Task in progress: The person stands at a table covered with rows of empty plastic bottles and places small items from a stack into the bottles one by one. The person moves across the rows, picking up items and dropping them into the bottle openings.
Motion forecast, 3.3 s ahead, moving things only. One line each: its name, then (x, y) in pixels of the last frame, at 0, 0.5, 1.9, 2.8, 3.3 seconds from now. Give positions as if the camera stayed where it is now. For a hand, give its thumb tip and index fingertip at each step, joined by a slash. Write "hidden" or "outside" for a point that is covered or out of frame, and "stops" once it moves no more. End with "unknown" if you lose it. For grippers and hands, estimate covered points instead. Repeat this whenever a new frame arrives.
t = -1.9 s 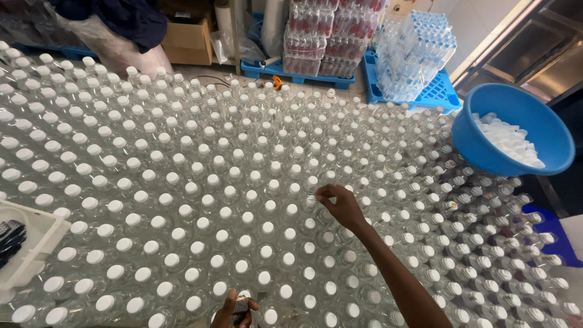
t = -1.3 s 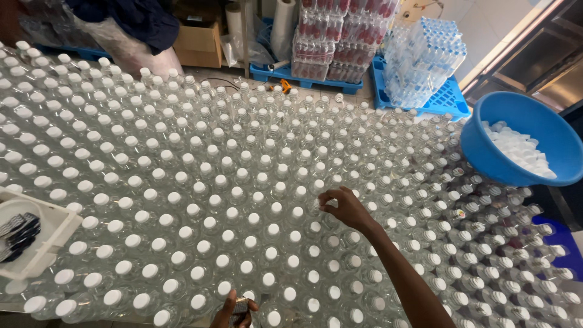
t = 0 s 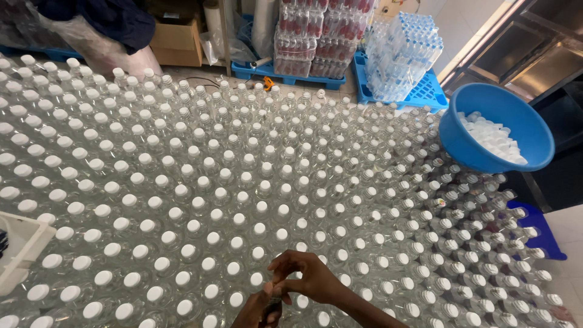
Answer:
stack of patterned plastic seal sleeves: (271, 308) hidden (217, 313) (226, 313) (270, 303)
clear plastic seal sleeve: hidden (277, 270) (312, 142) (300, 146) hidden
right hand: (273, 291)/(271, 274) (279, 265)/(276, 253) (309, 143)/(307, 138) (299, 160)/(294, 145) (270, 291)/(262, 276)

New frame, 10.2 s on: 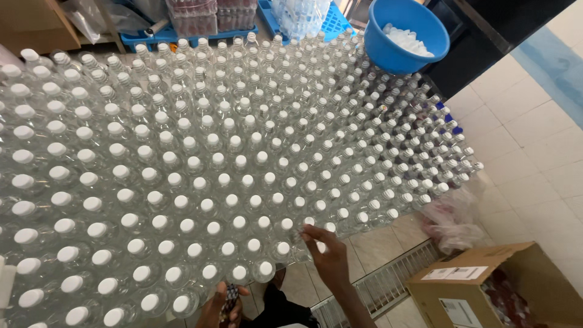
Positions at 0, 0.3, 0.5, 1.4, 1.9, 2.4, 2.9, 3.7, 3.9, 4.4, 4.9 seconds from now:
stack of patterned plastic seal sleeves: (229, 301) (233, 301) (226, 306) (251, 274) (261, 275) (271, 276) (255, 265) (250, 266) (251, 266) (270, 274) (260, 263)
clear plastic seal sleeve: (297, 237) (283, 245) (282, 250) hidden hidden hidden hidden hidden hidden hidden hidden
left hand: (222, 284)/(249, 294) (224, 287)/(251, 295) (217, 288)/(245, 296) (242, 263)/(264, 274) unknown
right hand: (303, 239)/(302, 229) (286, 246)/(281, 239) (286, 254)/(287, 246) (278, 259)/(276, 244) (276, 273)/(273, 268) (279, 264)/(270, 249) (288, 218)/(282, 210) (289, 230)/(288, 224) (291, 234)/(288, 227) (275, 256)/(272, 244) (272, 230)/(270, 223)

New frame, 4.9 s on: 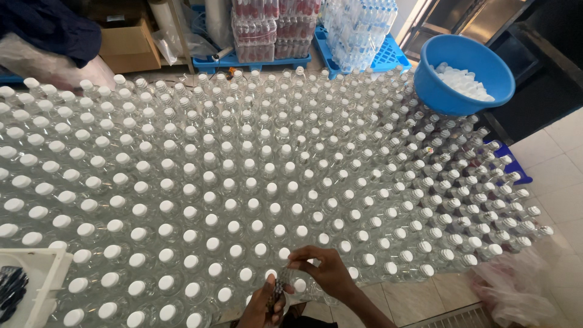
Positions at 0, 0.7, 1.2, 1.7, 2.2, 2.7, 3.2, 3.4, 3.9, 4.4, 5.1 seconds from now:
stack of patterned plastic seal sleeves: (275, 296) (268, 294) (269, 293) (266, 297) (271, 321) (264, 309) (271, 285) (271, 286) (273, 280) stops
clear plastic seal sleeve: (284, 275) (303, 232) (303, 232) (304, 232) hidden hidden hidden hidden hidden hidden hidden
clear plastic seal sleeve: hidden hidden hidden hidden hidden (267, 297) (294, 207) (299, 208) (294, 193) (298, 202) (298, 206)
left hand: (271, 275)/(293, 291) (261, 277)/(283, 292) (264, 276)/(286, 292) (261, 280)/(282, 298) (265, 297)/(288, 304) (256, 294)/(280, 312) (262, 275)/(286, 282) (261, 279)/(286, 284) (262, 275)/(287, 277) (259, 275)/(284, 278) (263, 269)/(287, 276)
right hand: (290, 267)/(289, 259) (303, 240)/(304, 233) (301, 239)/(303, 234) (303, 241)/(304, 230) (269, 313)/(267, 299) (272, 301)/(265, 287) (298, 207)/(290, 203) (302, 210)/(299, 209) (293, 196)/(290, 190) (303, 209)/(293, 204) (300, 214)/(301, 212)

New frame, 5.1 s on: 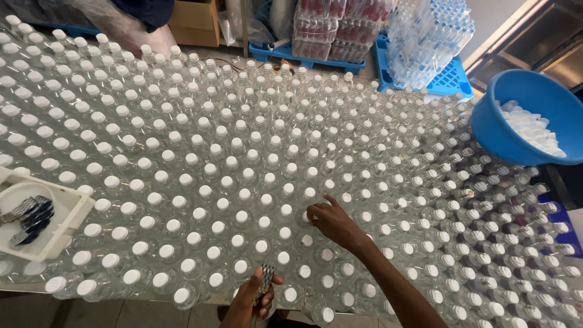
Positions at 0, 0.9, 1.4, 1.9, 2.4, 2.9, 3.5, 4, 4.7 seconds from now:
stack of patterned plastic seal sleeves: (265, 281) (273, 278) (270, 271) (268, 273) (268, 272) (260, 279) (235, 274) (244, 271) (262, 248)
clear plastic seal sleeve: hidden (278, 263) (305, 189) (312, 193) (310, 192) hidden hidden hidden hidden
clear plastic seal sleeve: hidden hidden hidden hidden hidden (263, 263) (305, 161) (311, 171) (313, 169)
left hand: (258, 268)/(280, 282) (269, 263)/(289, 278) (264, 262)/(283, 272) (261, 265)/(280, 275) (260, 265)/(279, 275) (255, 263)/(275, 278) (230, 258)/(251, 271) (240, 255)/(260, 267) (257, 233)/(277, 249)
right hand: (310, 223)/(312, 222) (282, 264)/(281, 256) (305, 186)/(301, 180) (309, 201)/(313, 191) (309, 205)/(303, 186) (262, 266)/(262, 253) (308, 161)/(306, 155) (311, 176)/(312, 170) (308, 176)/(307, 163)

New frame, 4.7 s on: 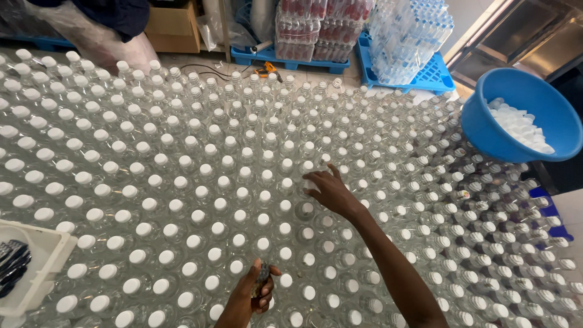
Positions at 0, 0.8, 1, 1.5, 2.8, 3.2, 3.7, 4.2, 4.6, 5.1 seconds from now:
stack of patterned plastic seal sleeves: (262, 276) (267, 272) (261, 272) (248, 283) (262, 268) (271, 269) (257, 278) (250, 283) (255, 273) (266, 265)
clear plastic seal sleeve: hidden (272, 247) (287, 204) (308, 163) (307, 164) hidden hidden hidden hidden hidden
clear plastic seal sleeve: hidden hidden hidden hidden hidden (274, 249) (303, 138) (309, 146) (310, 143) hidden
left hand: (257, 261)/(278, 275) (257, 260)/(283, 276) (251, 264)/(276, 278) (238, 273)/(265, 284) (253, 259)/(278, 272) (266, 246)/(288, 264) (250, 262)/(274, 273) (243, 265)/(268, 276) (248, 258)/(273, 268) (263, 241)/(274, 262)
right hand: (305, 193)/(303, 179) (273, 251)/(271, 238) (291, 203)/(290, 195) (307, 164)/(306, 159) (305, 178)/(300, 154) (273, 249)/(269, 234) (302, 135)/(302, 125) (307, 148)/(310, 142) (306, 153)/(303, 136) (267, 255)/(261, 239)

